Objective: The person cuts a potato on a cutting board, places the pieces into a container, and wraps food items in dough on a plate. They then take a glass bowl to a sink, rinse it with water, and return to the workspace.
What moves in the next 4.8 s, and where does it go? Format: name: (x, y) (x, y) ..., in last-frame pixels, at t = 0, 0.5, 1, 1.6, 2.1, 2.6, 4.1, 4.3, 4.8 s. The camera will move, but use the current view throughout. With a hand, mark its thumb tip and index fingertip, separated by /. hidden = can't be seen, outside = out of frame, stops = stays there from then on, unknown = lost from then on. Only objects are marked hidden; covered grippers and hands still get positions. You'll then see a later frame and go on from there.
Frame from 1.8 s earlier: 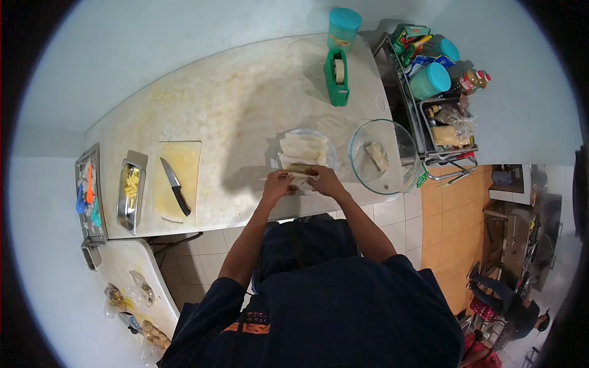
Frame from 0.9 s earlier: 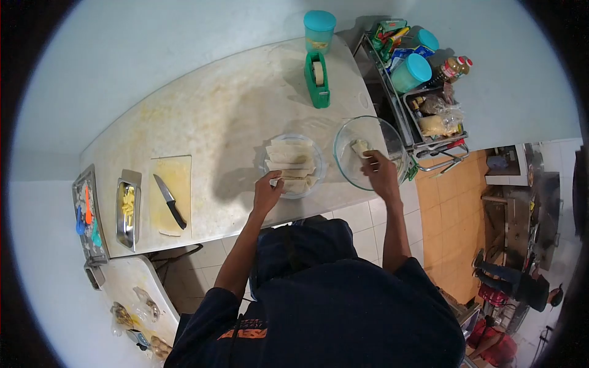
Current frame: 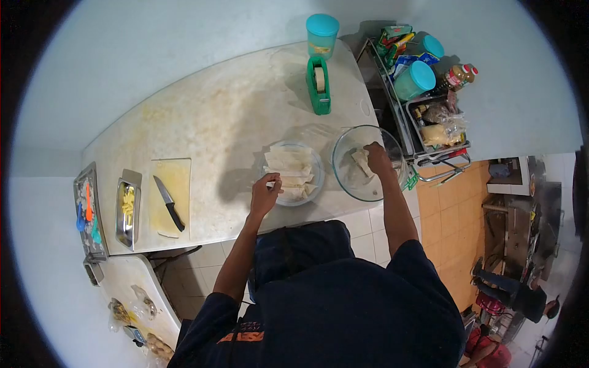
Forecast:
pale wrapper scraps: (363, 163) (363, 163) (359, 162) (362, 160) (363, 162) (366, 163) (260, 196) (229, 220) (177, 292)
left hand: (279, 181)/(279, 176) (283, 178)/(281, 173) (284, 179)/(283, 174) (284, 180)/(283, 176) (285, 180)/(284, 176) (284, 180)/(283, 177) (242, 189)/(259, 180) (221, 214)/(234, 203) (181, 280)/(184, 272)
right hand: (369, 155)/(365, 148) (364, 148)/(361, 141) (366, 170)/(359, 168) (353, 184)/(347, 180) (369, 156)/(364, 148) (363, 162)/(360, 155) (269, 199)/(262, 189) (230, 237)/(227, 208) (189, 305)/(169, 289)

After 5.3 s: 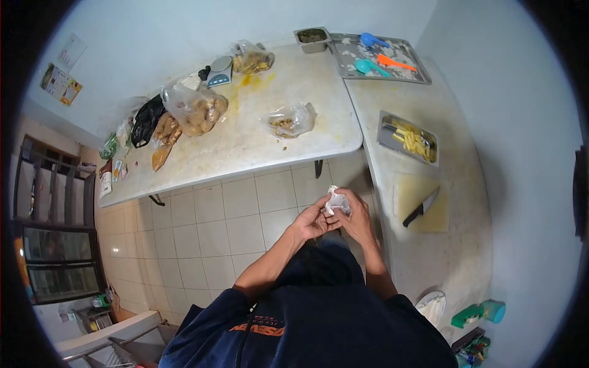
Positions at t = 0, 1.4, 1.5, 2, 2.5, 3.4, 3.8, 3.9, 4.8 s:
pale wrapper scraps: (337, 202) (280, 111) hidden hidden hidden hidden hidden hidden hidden
small clear plastic bag of peels: (290, 121) (283, 118) (280, 114) (250, 81) stops
left hand: (330, 195)/(340, 203) (266, 101)/(260, 102) (260, 98)/(255, 99) (238, 69)/(234, 65) (245, 101)/(245, 98) (241, 84)/(247, 74) (243, 100)/(247, 91) (244, 99)/(246, 91) (266, 98)/(272, 103)
right hand: (338, 207)/(340, 191) (283, 112)/(286, 108) (282, 107)/(286, 105) (264, 60)/(266, 60) (287, 154)/(290, 141) (276, 143)/(276, 141) (273, 130)/(274, 126) (268, 117)/(270, 112) (302, 135)/(304, 131)

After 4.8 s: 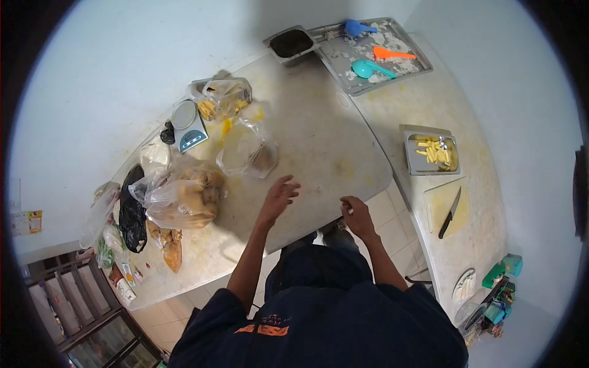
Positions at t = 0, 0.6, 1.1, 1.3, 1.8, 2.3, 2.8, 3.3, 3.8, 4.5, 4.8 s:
white plate of wrapped rolls: (465, 285) (465, 285) (465, 285) (465, 285) (465, 285) (465, 285) (465, 285) (463, 287) (466, 282) (483, 258) (486, 255)
small clear plastic bag of peels: (250, 150) (250, 147) (248, 146) (238, 154) (240, 163) stops
left hand: (291, 183)/(293, 177) (239, 165)/(230, 168) (251, 163)/(243, 164) (211, 157)/(205, 157) (312, 157)/(328, 156) (436, 220)/(446, 224) (473, 209)/(468, 207) (472, 231)/(468, 229) (471, 256)/(468, 254) (474, 263)/(470, 260) (476, 265)/(473, 263)
right hand: (344, 207)/(343, 199) (339, 207)/(337, 200) (322, 199)/(320, 192) (326, 200)/(326, 194) (372, 216)/(373, 211) (449, 247)/(454, 233) (452, 269)/(454, 267) (450, 303)/(448, 305) (458, 300)/(459, 298) (477, 276)/(478, 277) (460, 323)/(454, 314)

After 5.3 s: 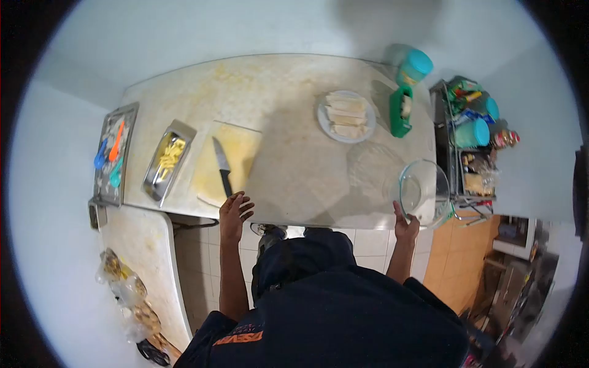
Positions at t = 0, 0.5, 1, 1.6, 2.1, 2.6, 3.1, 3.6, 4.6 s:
clear glass bowl: (423, 192) (336, 191) (300, 149) (292, 141) stops
steel container of potato pieces: (169, 161) (169, 161) (169, 161) (169, 161) (169, 161) (169, 161) (170, 165) (164, 176) (164, 176)
black-handled kitchen knife: (224, 168) (224, 168) (224, 168) (224, 168) (224, 168) (224, 168) (222, 163) (226, 168) (169, 175)
left hand: (239, 197)/(243, 193) (203, 214)/(207, 210) (168, 234)/(173, 231) (174, 215)/(179, 212) (182, 200)/(187, 198) (178, 191)/(182, 189) (162, 201)/(156, 203) (168, 179)/(164, 171) (159, 175)/(161, 173)
right hand: (409, 216)/(406, 211) (339, 225)/(335, 224) (300, 176)/(295, 181) (274, 187)/(274, 187) (255, 180)/(258, 182) (261, 189)/(264, 191) (216, 190)/(215, 177) (224, 194)/(221, 179) (171, 191)/(166, 177)

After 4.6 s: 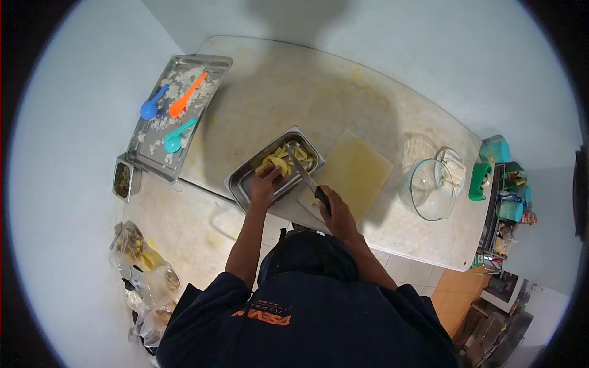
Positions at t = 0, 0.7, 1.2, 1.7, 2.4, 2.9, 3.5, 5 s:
clear glass bowl: (431, 189) (431, 189) (431, 189) (431, 189) (431, 189) (427, 192) (447, 244) (496, 289)
black-handled kitchen knife: (310, 179) (330, 185) (352, 190) stops
left hand: (277, 168)/(276, 165) (264, 173)/(265, 175) (279, 187)/(277, 182) (325, 201)/(323, 198) (321, 245)/(316, 242) (391, 214)/(384, 211) (437, 225)/(430, 224) (487, 281)/(486, 279)
right hand: (322, 204)/(325, 186) (332, 209)/(339, 194) (358, 214)/(369, 203) (409, 226)/(406, 225) (413, 216)/(401, 212) (427, 217)/(418, 212) (442, 268)/(445, 257) (494, 299)/(490, 295)

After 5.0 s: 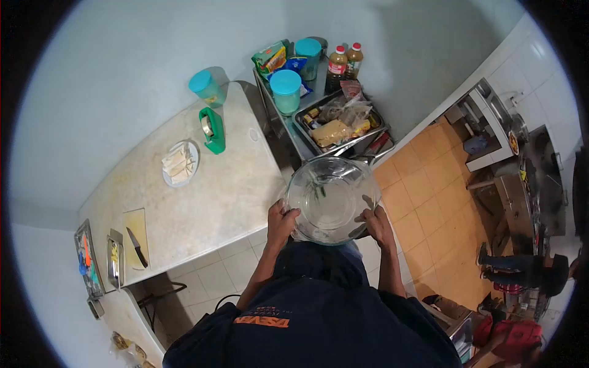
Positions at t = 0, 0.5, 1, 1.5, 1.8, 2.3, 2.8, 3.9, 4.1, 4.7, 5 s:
clear glass bowl: (331, 201) (420, 179) (466, 151) (483, 99) (492, 86) (506, 84) (513, 90) (510, 95) (510, 95) (513, 95) (510, 108)
left hand: (294, 209)/(291, 207) (393, 196)/(391, 188) (447, 164)/(440, 160) (470, 103)/(468, 100) (480, 86)/(480, 86) (499, 83)/(497, 83) (506, 89)/(504, 89) (505, 94)/(502, 94) (505, 92)/(503, 92) (506, 94)/(501, 91) (503, 102)/(499, 104)
right hand: (366, 211)/(362, 208) (441, 182)/(431, 173) (482, 154)/(474, 153) (493, 107)/(488, 109) (502, 91)/(497, 100) (516, 101)/(517, 102) (518, 106)/(517, 106) (514, 108)/(515, 107) (514, 110)/(514, 110) (518, 106)/(518, 106) (512, 115)/(512, 116)

